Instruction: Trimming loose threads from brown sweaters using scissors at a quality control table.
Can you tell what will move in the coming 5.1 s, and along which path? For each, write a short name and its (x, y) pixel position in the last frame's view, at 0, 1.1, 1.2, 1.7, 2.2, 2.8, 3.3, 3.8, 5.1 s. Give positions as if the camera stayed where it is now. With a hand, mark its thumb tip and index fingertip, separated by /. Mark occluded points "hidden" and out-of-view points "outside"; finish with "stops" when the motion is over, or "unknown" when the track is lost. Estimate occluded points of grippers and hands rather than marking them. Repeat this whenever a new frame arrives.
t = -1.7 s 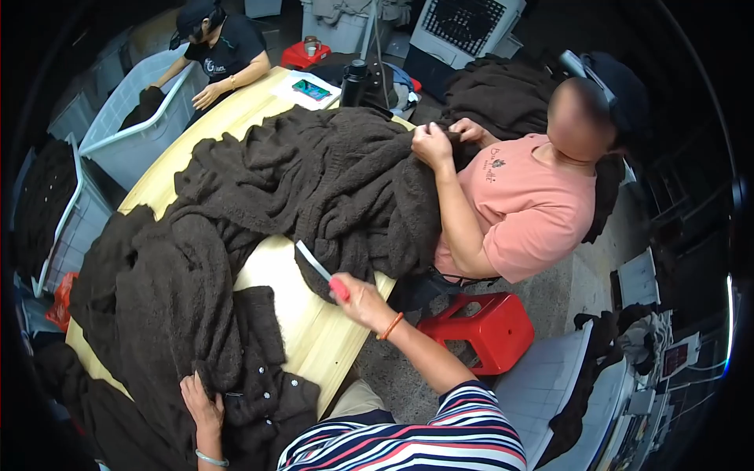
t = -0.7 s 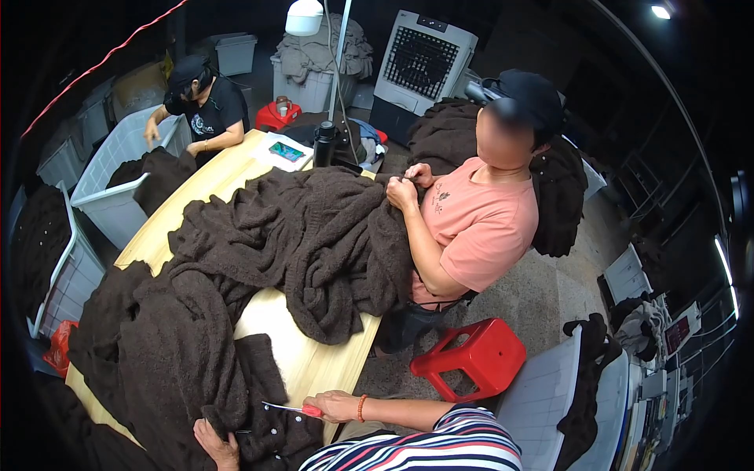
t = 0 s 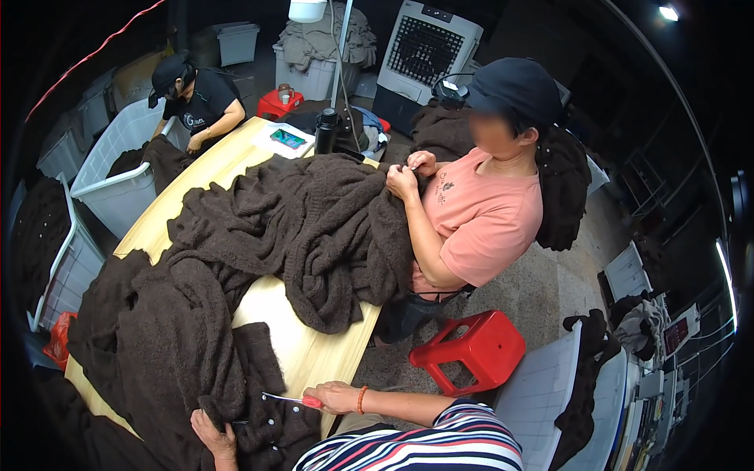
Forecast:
red-handled tool with long metal tip: (302, 400) (300, 405) (300, 423) (303, 356) (315, 336) (297, 379) (298, 382) (301, 386) (297, 376)
brown buttoned knit sweater: (183, 339) (179, 366) (179, 361) (186, 345) (185, 341) (188, 340) (189, 343) (183, 342) (179, 357)
left hand: (224, 424)/(203, 409) (216, 415)/(204, 405) (212, 407)/(201, 399) (235, 423)/(219, 414) (230, 421)/(215, 409) (232, 421)/(218, 409) (231, 421)/(216, 409) (232, 421)/(216, 411) (265, 449)/(226, 412)
right hand: (319, 405)/(310, 396) (315, 410)/(301, 403) (318, 426)/(303, 420) (302, 366)/(299, 350) (311, 343)/(311, 330) (317, 385)/(306, 375) (317, 388)/(307, 380) (319, 391)/(308, 382) (309, 382)/(296, 372)

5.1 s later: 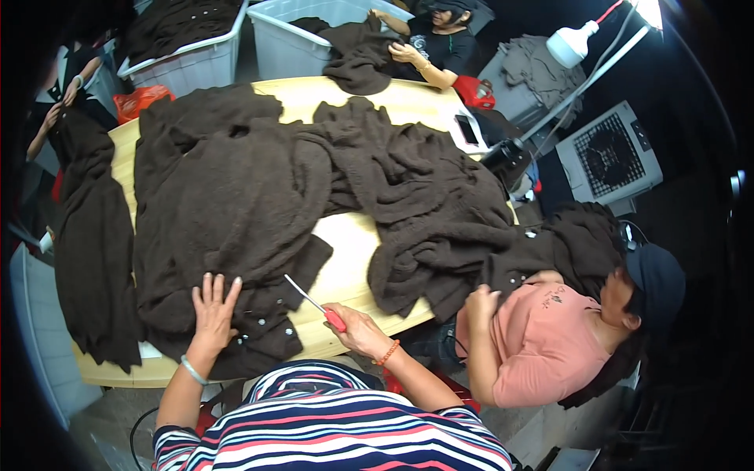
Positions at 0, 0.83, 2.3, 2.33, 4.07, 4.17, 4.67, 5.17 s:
red-handled tool with long metal tip: (324, 311) (351, 284) (359, 278) (357, 279) (396, 267) (377, 263) (358, 264) (367, 256)
brown buttoned knit sweater: (242, 206) (226, 219) (45, 279) (51, 265) (302, 149) (260, 169) (255, 182) (244, 194)
left hand: (233, 332)/(237, 281) (168, 269)/(159, 241) unknown
right hand: (328, 323)/(326, 307) (347, 297)/(353, 292) (365, 308)/(369, 285) (360, 306)/(363, 284) (391, 282)/(392, 270) (378, 281)/(378, 269) (361, 285)/(363, 272) (368, 274)/(370, 262)

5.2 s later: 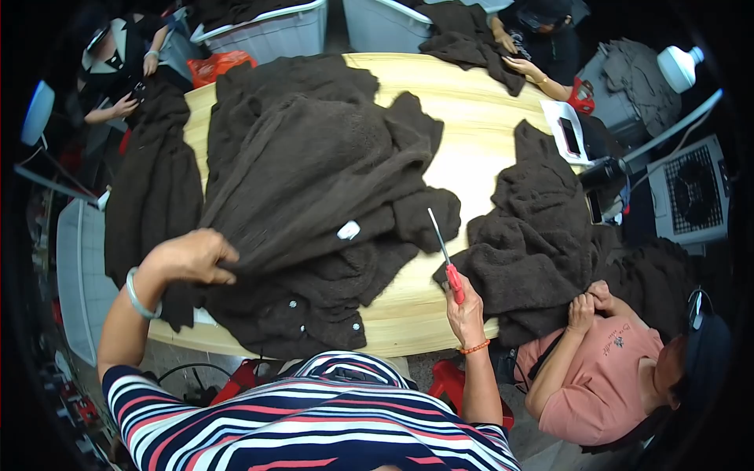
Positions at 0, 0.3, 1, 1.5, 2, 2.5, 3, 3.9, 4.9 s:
red-handled tool with long metal tip: (449, 265) (413, 273) (375, 320) (374, 314) (389, 314) (414, 299) (426, 301) (416, 308) (409, 296)
brown buttoned knit sweater: (324, 183) (301, 204) (306, 207) (307, 204) (319, 194) (331, 191) (331, 185) (324, 194) (328, 189)
left hand: (230, 284)/(231, 266) (286, 300)/(279, 269) (323, 254)/(319, 249) (338, 243)/(333, 227) (355, 242)/(349, 226) (378, 237)/(372, 236) (370, 248)/(361, 242) (375, 233)/(374, 229) (374, 235)/(364, 238)
right hand: (447, 285)/(451, 271) (420, 295)/(420, 279) (391, 345)/(391, 334) (390, 338)/(390, 319) (404, 338)/(403, 315) (426, 319)/(430, 311) (434, 324)/(436, 311) (424, 331)/(427, 314) (419, 322)/(423, 309)

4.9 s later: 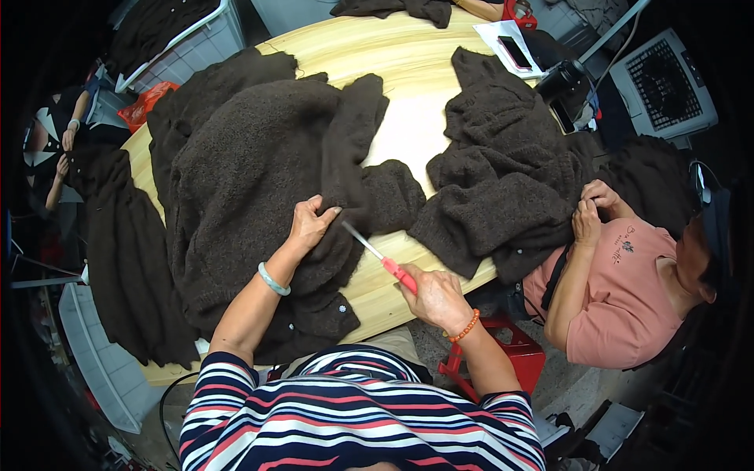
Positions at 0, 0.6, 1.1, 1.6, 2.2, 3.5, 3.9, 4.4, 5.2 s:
red-handled tool with long metal tip: (384, 260) (381, 308) (415, 269) (397, 253) (423, 248) (373, 242) (379, 241) (377, 260) (380, 284)
brown buttoned knit sweater: (271, 177) (259, 187) (244, 222) (255, 207) (269, 193) (287, 189) (281, 192) stops
left hand: (335, 209)/(326, 214) (328, 240)/(327, 239) (366, 309)/(374, 303) (179, 242)/(178, 237) (239, 228)/(222, 224) (306, 205)/(306, 199) (328, 236)/(307, 205) (309, 230)/(310, 226) (315, 255)/(311, 254)
right hand: (403, 285)/(404, 270) (406, 323)/(401, 308) (422, 295)/(417, 278) (408, 278)/(404, 262) (433, 272)/(427, 253) (396, 259)/(395, 246) (401, 259)/(396, 247) (400, 277)/(402, 265) (406, 297)/(404, 287)

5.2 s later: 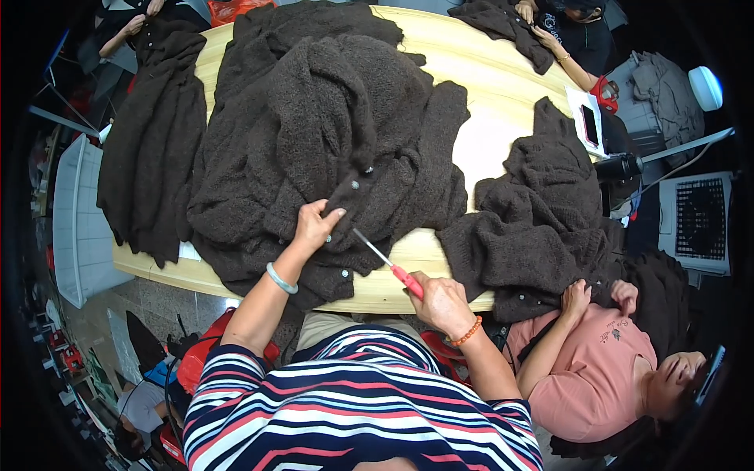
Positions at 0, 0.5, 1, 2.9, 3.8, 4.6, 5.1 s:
red-handled tool with long metal tip: (394, 267) (399, 260) (376, 281) hidden (528, 258) (493, 286) (462, 311)
brown buttoned knit sweater: (336, 147) (330, 148) (326, 151) (485, 174) (529, 204) stops
brown buttoned knit sweater: hidden hidden hidden (295, 161) (339, 125) (332, 132) (360, 98)
left hand: (341, 215)/(336, 212) (334, 221)/(324, 220) (324, 215)/(326, 215) (517, 277)/(535, 256) (336, 74)/(336, 71) (304, 128)/(299, 101) (300, 40)/(311, 32)
right hand: (412, 290)/(413, 280) (416, 285)/(416, 273) (397, 303)/(401, 297) (487, 221)/(483, 213) (516, 261)/(534, 246) (477, 281)/(481, 274) (443, 303)/(444, 299)

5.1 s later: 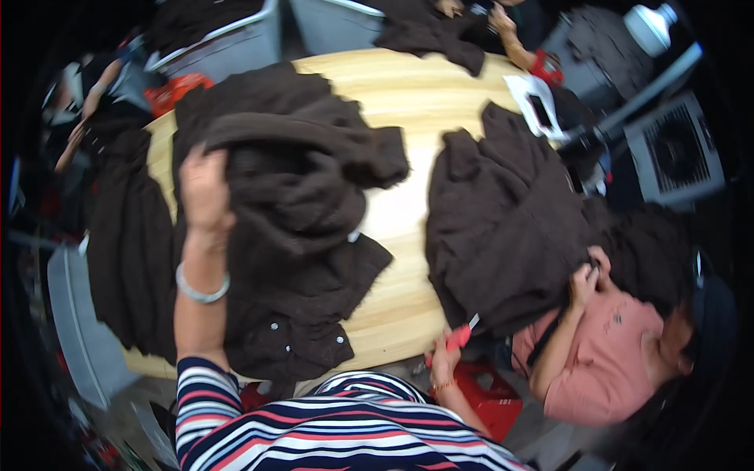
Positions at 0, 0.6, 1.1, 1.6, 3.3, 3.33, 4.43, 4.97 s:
red-handled tool with long metal tip: (459, 336) (467, 314) (513, 296) (499, 278) (342, 261) (333, 265) (281, 274) (291, 258)
brown buttoned knit sweater: (295, 183) (285, 203) (293, 205) (302, 203) (260, 227) (260, 228) (271, 217) (267, 214)
left hand: (218, 147)/(227, 134) (207, 214)/(214, 208) (223, 218)/(228, 211) (250, 211)/(224, 182) (221, 244)/(220, 236) (222, 245)/(222, 237) (233, 234)/(233, 233) (249, 212)/(250, 207)
right hand: (439, 334)/(440, 329) (447, 319)/(450, 313) (494, 297)/(500, 288) (481, 290)/(479, 281) (357, 283)/(350, 252) (349, 288)/(342, 256) (295, 297)/(297, 279) (302, 281)/(305, 260)

